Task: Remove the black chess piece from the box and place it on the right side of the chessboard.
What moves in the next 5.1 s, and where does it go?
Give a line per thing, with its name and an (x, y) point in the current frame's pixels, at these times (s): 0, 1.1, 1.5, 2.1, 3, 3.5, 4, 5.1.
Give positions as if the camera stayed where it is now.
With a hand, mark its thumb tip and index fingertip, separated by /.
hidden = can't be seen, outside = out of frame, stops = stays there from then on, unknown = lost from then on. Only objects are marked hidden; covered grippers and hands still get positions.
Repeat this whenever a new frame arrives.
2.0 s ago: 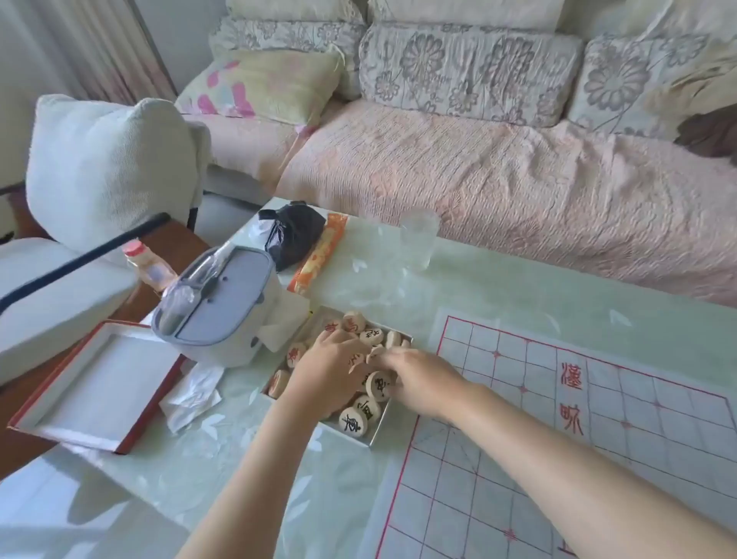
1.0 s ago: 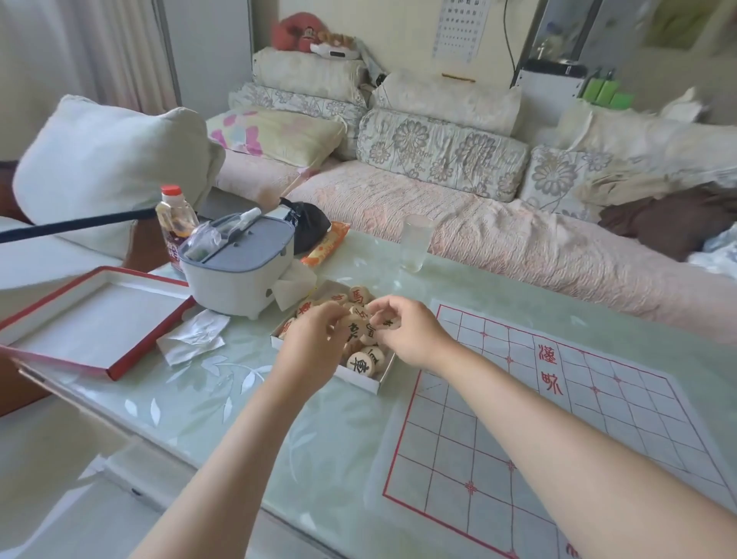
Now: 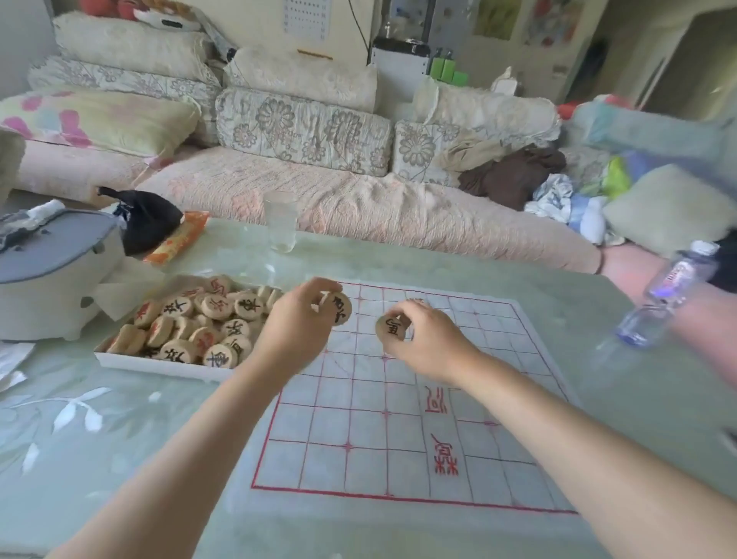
wooden chess piece with black horse character: (393, 327) (603, 463) stops
wooden chess piece with black elephant character: (336, 308) (574, 410) (589, 403) (582, 426) hidden hidden hidden hidden
wooden chess piece with black elephant character: hidden hidden hidden hidden hidden (242, 306) (230, 293) (305, 307)
wooden chess piece with black chariot character: hidden hidden hidden hidden hidden hidden (186, 293) (241, 307)
left hand: (328, 297)/(341, 286) (590, 403)/(580, 398) (576, 396)/(574, 392) (593, 417)/(591, 400) (236, 323)/(239, 305) (208, 323)/(204, 295) (198, 297)/(198, 276) (243, 307)/(251, 284)
right hand: (381, 330)/(384, 324) (606, 433)/(597, 387) (593, 418)/(588, 390) (596, 407)/(580, 398) (276, 316)/(258, 303) (251, 314)/(229, 291) (210, 313)/(197, 275) (314, 301)/(302, 301)

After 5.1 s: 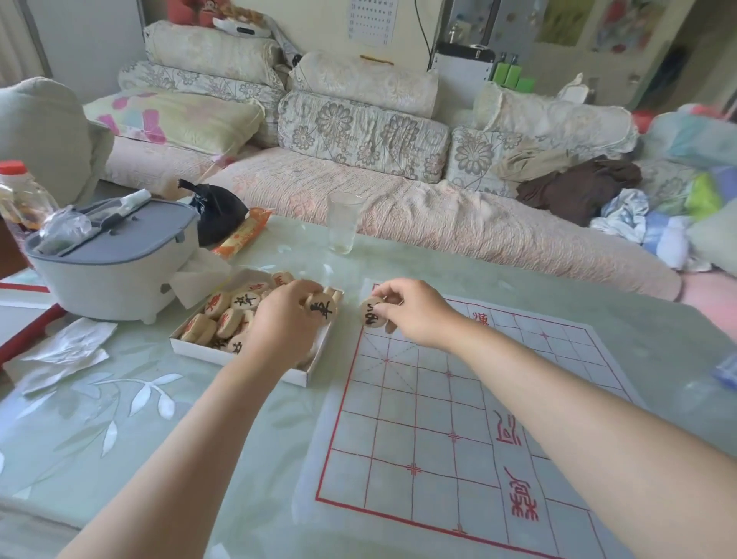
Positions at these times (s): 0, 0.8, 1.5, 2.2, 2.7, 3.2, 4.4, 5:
wooden chess piece with black elephant character: (373, 312) (654, 372) (613, 366) stops
wooden chess piece with black chariot character: (321, 308) (574, 378) (574, 345) (587, 325) (583, 317) (587, 328) stops
left hand: (313, 308)/(322, 284) (591, 377)/(603, 362) (598, 348)/(587, 336) (577, 342)/(567, 326) (575, 326)/(563, 313) (422, 299)/(418, 301) (280, 327)/(295, 327) (262, 289)/(273, 275)
right hand: (382, 307)/(371, 307) (666, 373)/(661, 366) (627, 348)/(614, 325) (597, 321)/(604, 321) (592, 315)/(584, 314) (463, 312)/(454, 310) (293, 328)/(298, 305) (275, 312)/(284, 291)

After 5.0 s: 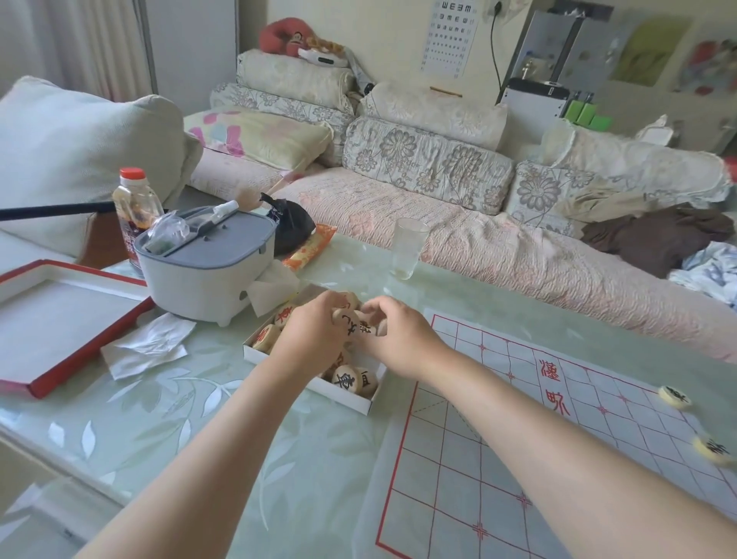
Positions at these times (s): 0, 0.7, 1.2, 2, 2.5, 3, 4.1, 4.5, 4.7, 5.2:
wooden chess piece with black chariot character: (365, 330) (430, 374) (650, 504) (731, 540) outside hidden outside stops
wooden chess piece with black cannon character: (347, 325) (421, 342) (612, 497) (633, 530) outside outside hidden hidden hidden hidden
left hand: (338, 309)/(347, 296) (414, 330)/(424, 317) (616, 481)/(641, 480) outside/(656, 511) outside outside outside (502, 432)/(499, 411) (406, 366)/(410, 363) (329, 347)/(342, 341)
right hand: (348, 335)/(357, 313) (441, 366)/(444, 373) (692, 512)/(664, 502) outside outside outside outside (533, 443)/(523, 418) (438, 383)/(429, 367) (355, 382)/(360, 377)

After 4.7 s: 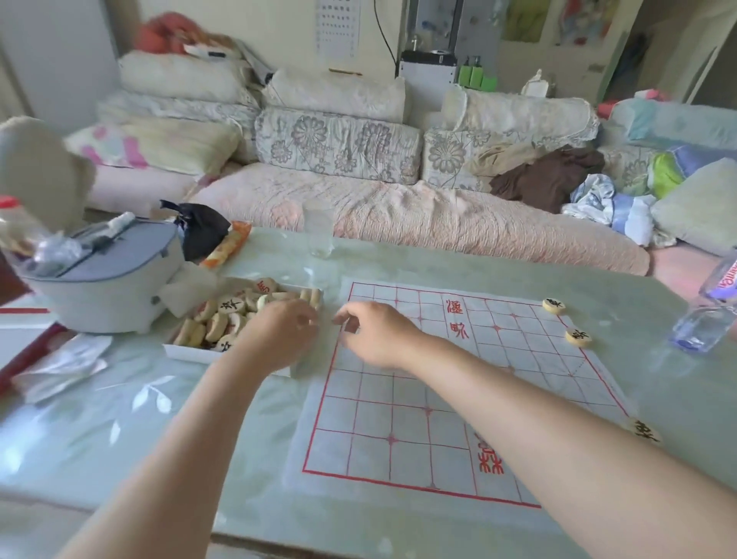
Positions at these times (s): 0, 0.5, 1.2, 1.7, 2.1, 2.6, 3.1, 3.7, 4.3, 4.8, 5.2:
wooden chess piece with black soldier character: hidden hidden (229, 346) (243, 335) (388, 313) (531, 386) (538, 387) (536, 418) stops
wooden chess piece with black horse character: hidden hidden (215, 313) (232, 304) (345, 317) (468, 386) (466, 396) (492, 380) (558, 335) (564, 317) (566, 318)
left hand: (313, 325)/(318, 322) (245, 327)/(259, 320) (199, 300)/(205, 288) (210, 291)/(220, 281) (336, 301)/(340, 295) (468, 376)/(482, 368) (484, 412)/(478, 379) (503, 403)/(513, 365) (566, 333)/(567, 331) (544, 329)/(537, 314) (541, 324)/(532, 308)
right hand: (340, 332)/(333, 322) (276, 351)/(283, 348) (238, 329)/(236, 316) (241, 319)/(244, 313) (393, 309)/(388, 308) (539, 381)/(526, 374) (534, 400)/(525, 378) (535, 372)/(524, 366) (558, 350)/(558, 329) (562, 320)/(577, 313) (568, 301)/(566, 310)

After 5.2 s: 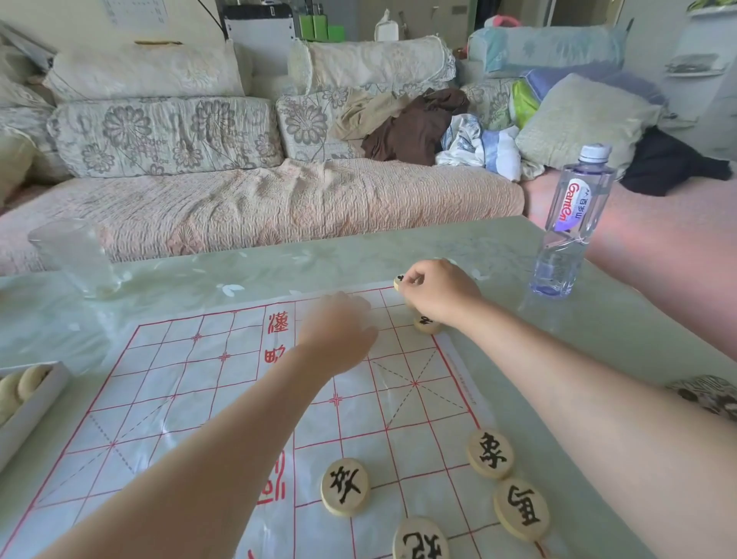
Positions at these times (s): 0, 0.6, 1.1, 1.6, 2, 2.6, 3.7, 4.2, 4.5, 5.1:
wooden chess piece with black general character: hidden hidden hidden hidden hidden outside (224, 364) (440, 346) (456, 368) (448, 373)
wooden chess piece with black cannon character: hidden hidden hidden hidden outside outside (155, 388) (328, 388) (341, 390) (342, 385)
left hand: (376, 321)/(369, 300) (83, 378)/(97, 358) outside outside outside outside (142, 410)/(136, 365) (334, 413)/(323, 370) (345, 412)/(344, 372) (352, 405)/(347, 364)
right hand: (403, 281)/(404, 292) (143, 362)/(141, 354) outside outside outside outside (195, 387)/(219, 341) (427, 368)/(430, 334) (445, 378)/(453, 351) (340, 378)/(340, 361)

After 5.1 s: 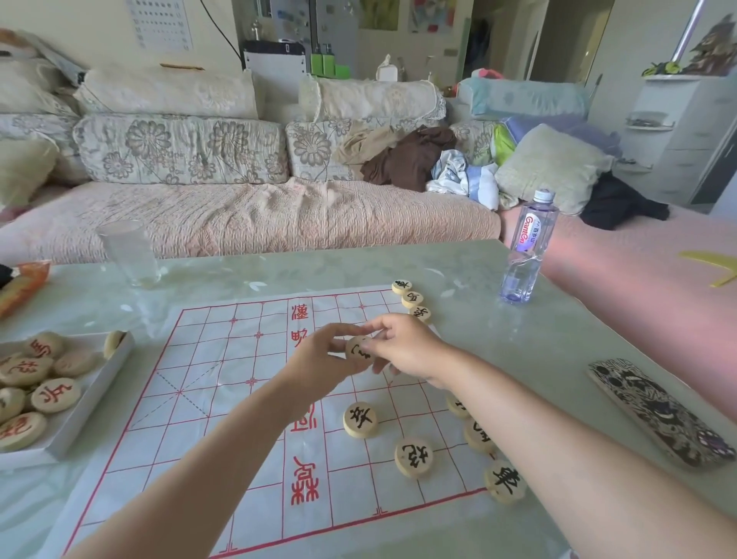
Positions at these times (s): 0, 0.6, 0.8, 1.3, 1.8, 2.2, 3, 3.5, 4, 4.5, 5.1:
wooden chess piece with black cannon character: (359, 350) (369, 316) (370, 307) (357, 295) (361, 305) stops
wooden chess piece with black soldier character: outside outside outside outside outside outside outside outside outside (66, 354) (303, 357)
wooden chess piece with black soldier character: hidden hidden hidden hidden hidden hidden hidden hidden (32, 392) (116, 342) (379, 335)
left hand: (370, 358)/(366, 332) (320, 331)/(319, 316) (309, 340)/(310, 324) (303, 333)/(301, 317) (123, 341)/(127, 327) outside outside outside outside (34, 358)/(26, 327) (285, 346)/(304, 334)
right hand: (361, 342)/(359, 332) (356, 322)/(363, 308) (356, 309)/(365, 305) (344, 296)/(345, 295) (180, 320)/(179, 319) (32, 365)/(21, 356) outside (17, 389)/(21, 366) (25, 395)/(22, 364) (87, 359)/(107, 325) (368, 350)/(375, 325)

